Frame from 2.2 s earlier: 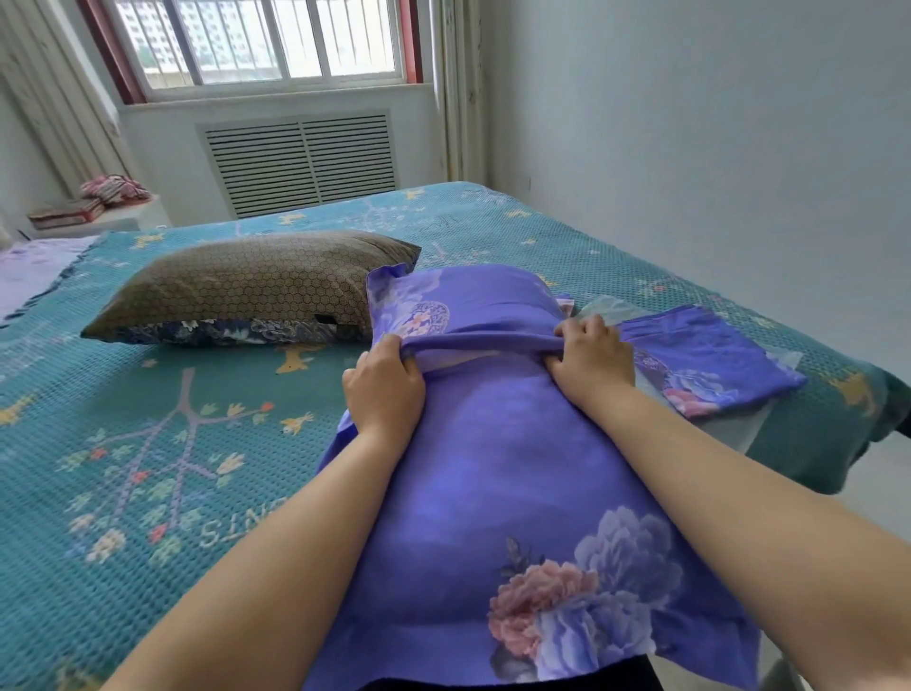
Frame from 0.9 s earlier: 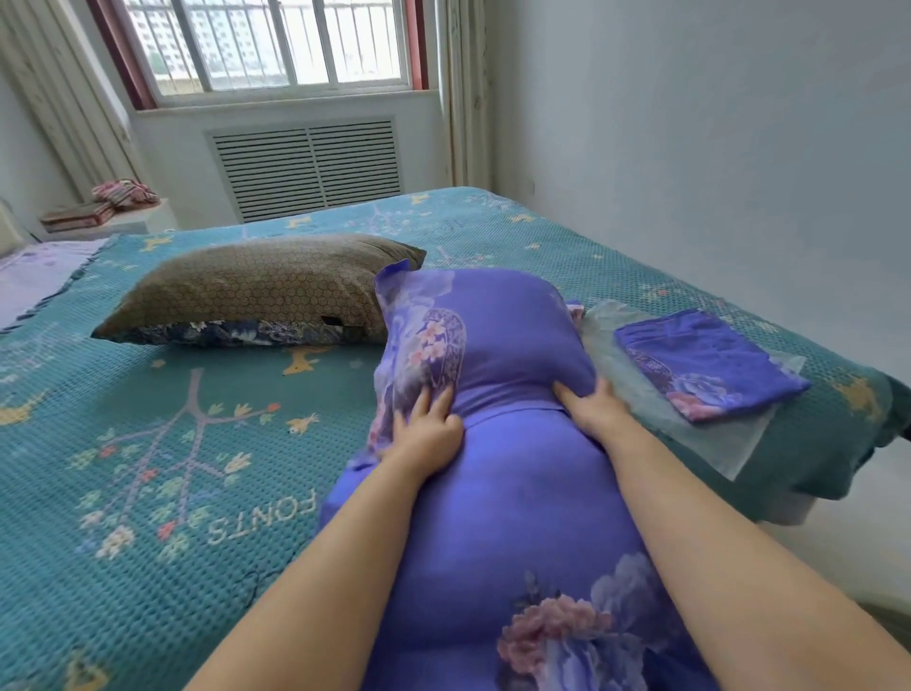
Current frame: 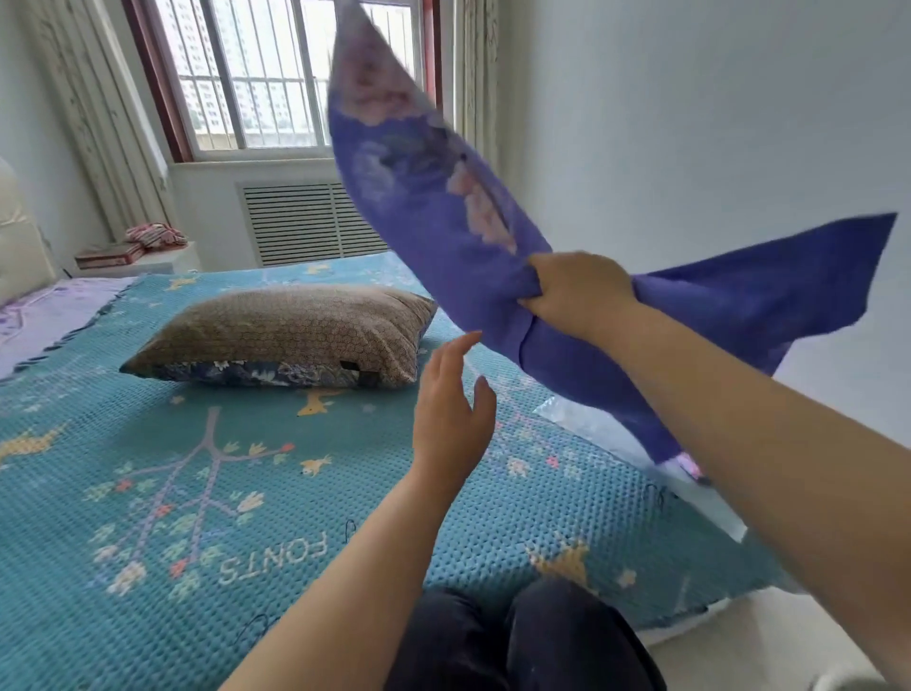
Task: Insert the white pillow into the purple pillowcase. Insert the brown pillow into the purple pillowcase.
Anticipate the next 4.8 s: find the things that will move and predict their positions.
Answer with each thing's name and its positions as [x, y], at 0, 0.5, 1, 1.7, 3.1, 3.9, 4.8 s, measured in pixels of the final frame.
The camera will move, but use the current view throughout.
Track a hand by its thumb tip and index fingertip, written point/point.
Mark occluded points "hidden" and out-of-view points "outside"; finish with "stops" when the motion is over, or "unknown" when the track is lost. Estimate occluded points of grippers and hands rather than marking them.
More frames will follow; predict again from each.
pillow in purple floral pillowcase: [569, 335] [455, 450] [466, 462] [567, 281] [500, 283] stops
purple floral pillowcase: [689, 466] [689, 466] [689, 466] [689, 466] [696, 406] [550, 459] [510, 485]
left hand: [480, 381]/[478, 336] [475, 433]/[473, 394] [397, 465]/[326, 525] [532, 274]/[497, 253] [499, 402]/[511, 416] [533, 482]/[532, 492] [462, 485]/[485, 497]
right hand: [522, 283]/[528, 273] [478, 411]/[476, 398] [561, 472]/[659, 468] [619, 327]/[623, 331] [655, 424]/[655, 425] [527, 495]/[514, 489] [562, 478]/[559, 478]

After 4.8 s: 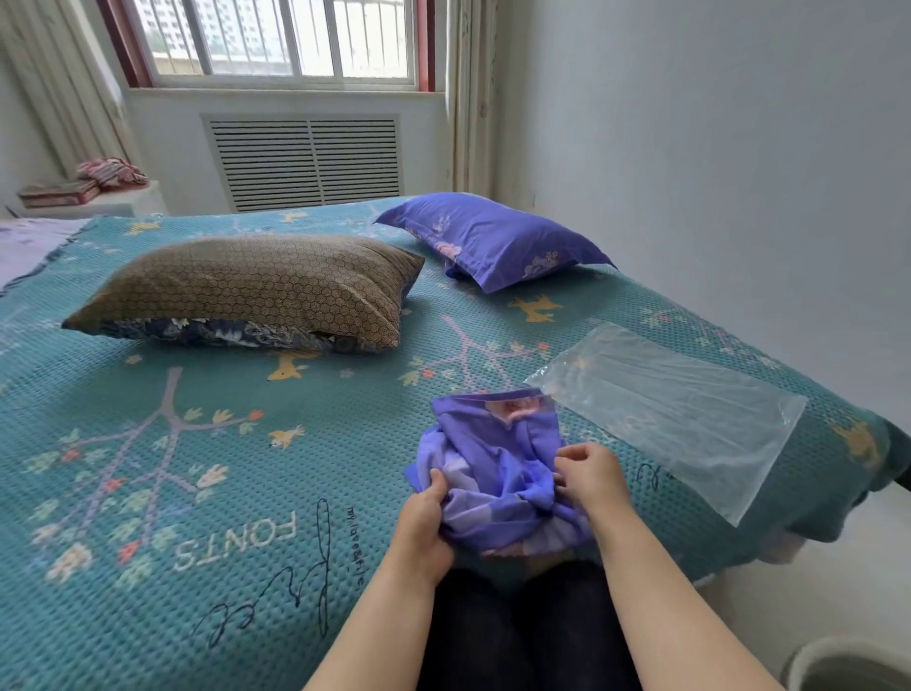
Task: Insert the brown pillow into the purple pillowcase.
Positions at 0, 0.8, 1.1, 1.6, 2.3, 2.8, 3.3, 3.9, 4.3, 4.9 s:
purple floral pillowcase: [498, 473] [467, 468] [432, 513] [344, 458] [292, 424] [292, 465] [305, 465] [292, 467] [299, 477] [275, 495]
left hand: [445, 466]/[470, 479] [196, 422]/[205, 420] [306, 471]/[244, 513] [166, 399]/[151, 366] [143, 534]/[107, 526] [28, 575]/outside [303, 478]/[292, 466] [212, 434]/[216, 431] [236, 411]/[227, 385] [330, 428]/[319, 415]
right hand: [554, 460]/[551, 460] [638, 348]/[636, 354] [525, 435]/[556, 433] [480, 363]/[468, 339] [457, 430]/[459, 422] [475, 435]/[475, 427] [364, 461]/[398, 453] [323, 430]/[328, 407] [371, 405]/[372, 404] [378, 324]/[377, 339]

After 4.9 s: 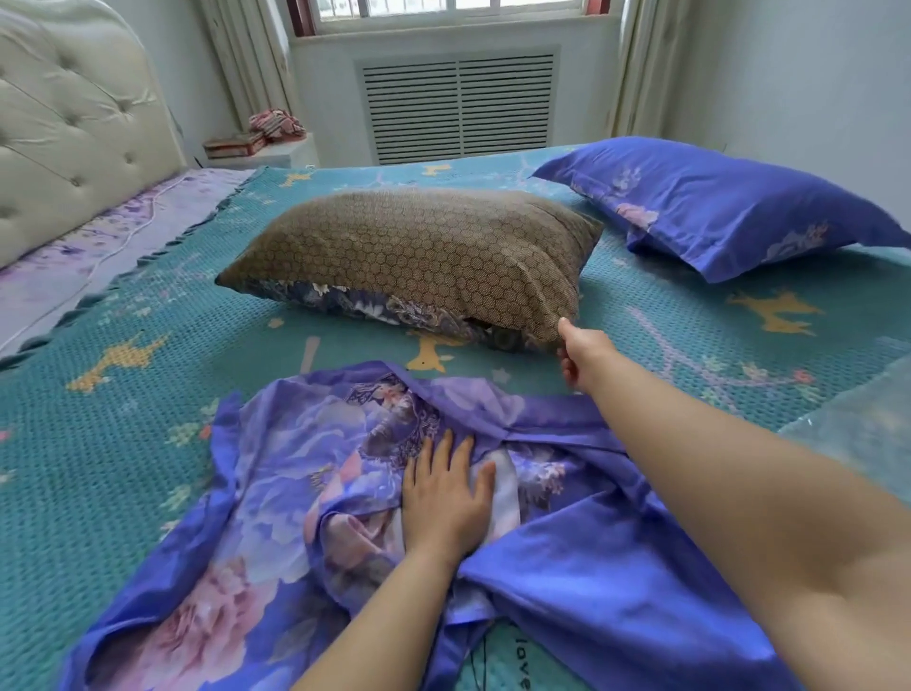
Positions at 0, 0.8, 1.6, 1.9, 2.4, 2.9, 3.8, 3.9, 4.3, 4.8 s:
purple floral pillowcase: [406, 520] [318, 509] stops
brown patterned pillow: [424, 264] [452, 339] [626, 332] outside outside outside outside outside outside outside
left hand: [488, 467]/[467, 433] [456, 369]/[378, 362] [464, 341]/[453, 335] [590, 332]/[601, 310] outside/[819, 552] [688, 591]/[703, 433] [686, 555]/[657, 448] [690, 556]/[671, 425] [715, 585]/[711, 396] [714, 590]/[681, 480]
right hand: [554, 319]/[550, 339] [544, 259]/[586, 250] [857, 304]/[845, 274] outside outside/[839, 658] [788, 635]/[837, 409] [723, 579]/[680, 401] [717, 572]/[681, 385] [752, 589]/[755, 522] [711, 621]/[733, 427]

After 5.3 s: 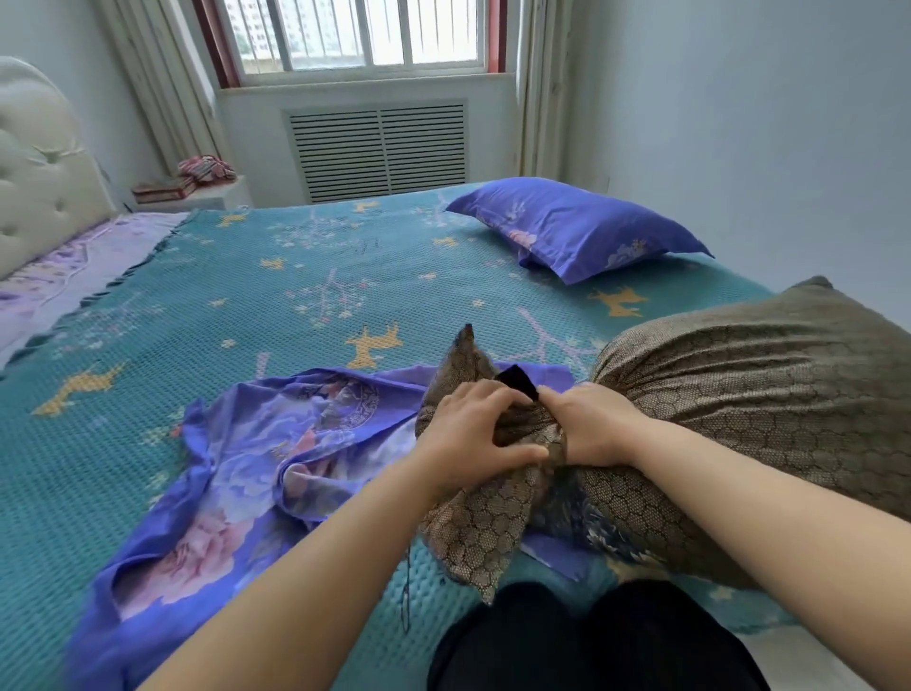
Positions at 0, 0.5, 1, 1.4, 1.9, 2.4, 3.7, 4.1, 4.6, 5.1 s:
purple floral pillowcase: [278, 477] [282, 467] [240, 495] [300, 506] [286, 530] [275, 537] [323, 515] [311, 433] [313, 450] [329, 460]
brown patterned pillow: [712, 420] [639, 396] [611, 416] [618, 423] [626, 428] [634, 433] [623, 420] [635, 428] [638, 437] [647, 438]
left hand: [544, 448]/[526, 394] [329, 479]/[324, 486] [338, 425]/[342, 427] [303, 398]/[295, 397] [272, 450]/[252, 469] [248, 531]/[250, 527] [403, 326]/[404, 345] [453, 381]/[433, 348] [415, 463]/[395, 483] [480, 519]/[471, 469]
right hand: [530, 455]/[536, 403] [469, 347]/[470, 316] [461, 402]/[453, 365] [455, 448]/[469, 436] [466, 477]/[456, 457] [465, 472]/[451, 414] [424, 456]/[419, 352] [435, 453]/[450, 381] [450, 463]/[450, 444] [444, 425]/[444, 445]

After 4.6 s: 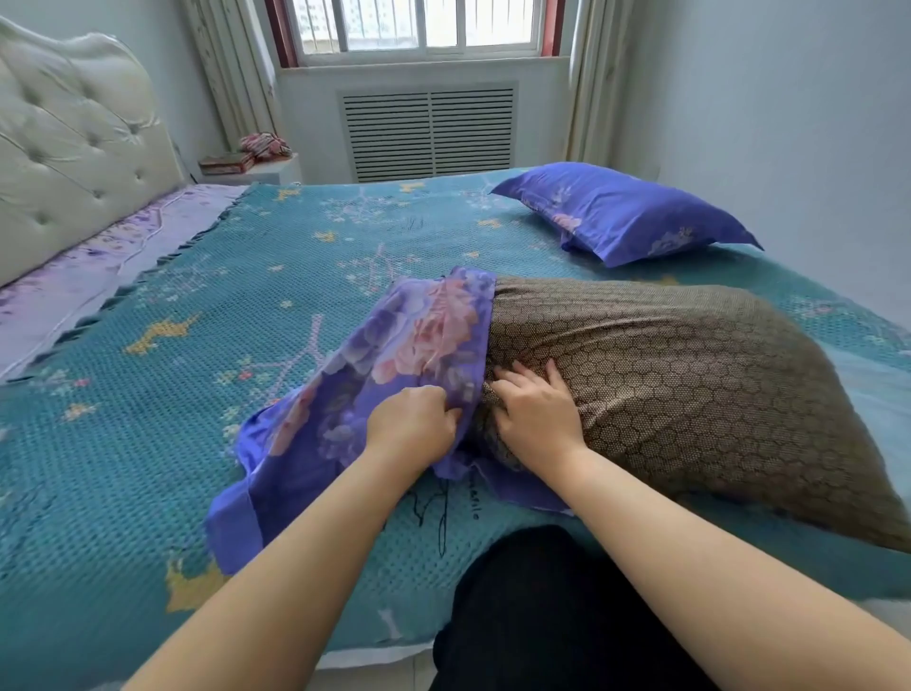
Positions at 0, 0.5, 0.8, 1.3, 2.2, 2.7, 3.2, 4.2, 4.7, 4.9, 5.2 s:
purple floral pillowcase: [370, 392] [385, 401] [406, 376] [389, 380] [407, 345] [506, 344] [445, 382] [493, 397] [494, 407] [493, 406] [487, 399]
brown patterned pillow: [669, 392] [678, 390] [678, 390] [678, 390] [694, 361] [523, 102] [428, 219] [446, 225] [446, 232] [447, 233] [456, 239]
left hand: [462, 405]/[444, 421] [517, 458]/[512, 415] [460, 446]/[435, 384] [413, 451]/[413, 444] [460, 364]/[487, 333] unknown
right hand: [492, 409]/[492, 396] [491, 374]/[489, 391] [548, 364]/[542, 380] [500, 280]/[483, 267] [591, 377]/[576, 379] [542, 205]/[575, 151] [532, 335]/[522, 365] [519, 283]/[525, 277] [550, 295]/[557, 326] unknown

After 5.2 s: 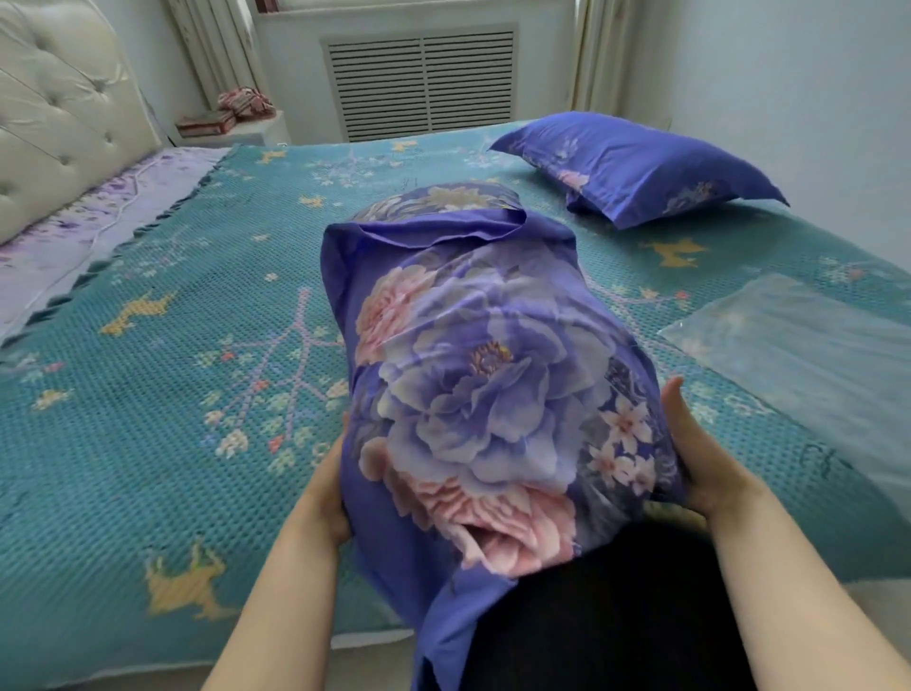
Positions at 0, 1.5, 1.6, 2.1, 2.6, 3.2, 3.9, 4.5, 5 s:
purple floral pillowcase: [484, 385] [499, 455] [500, 454] [507, 417] [492, 415] [482, 440] [487, 469] [484, 444] [494, 455]
brown patterned pillow: [444, 199] [451, 208] [454, 207] [457, 202] [451, 202] [460, 218] [465, 230] stops
left hand: [370, 427]/[398, 434] [365, 448]/[354, 455] [358, 430]/[349, 437] [405, 378]/[382, 391] [365, 436]/[335, 464] [336, 417]/[360, 426] [357, 397]/[377, 385] [368, 349]/[367, 382] [417, 450]/[375, 425]
right hand: [667, 375]/[594, 395] [627, 397]/[639, 396] [631, 382]/[648, 386] [616, 387]/[629, 383] [607, 381]/[616, 392] [601, 386]/[587, 388] [556, 441]/[551, 409] [553, 372]/[594, 388] [632, 373]/[652, 349]

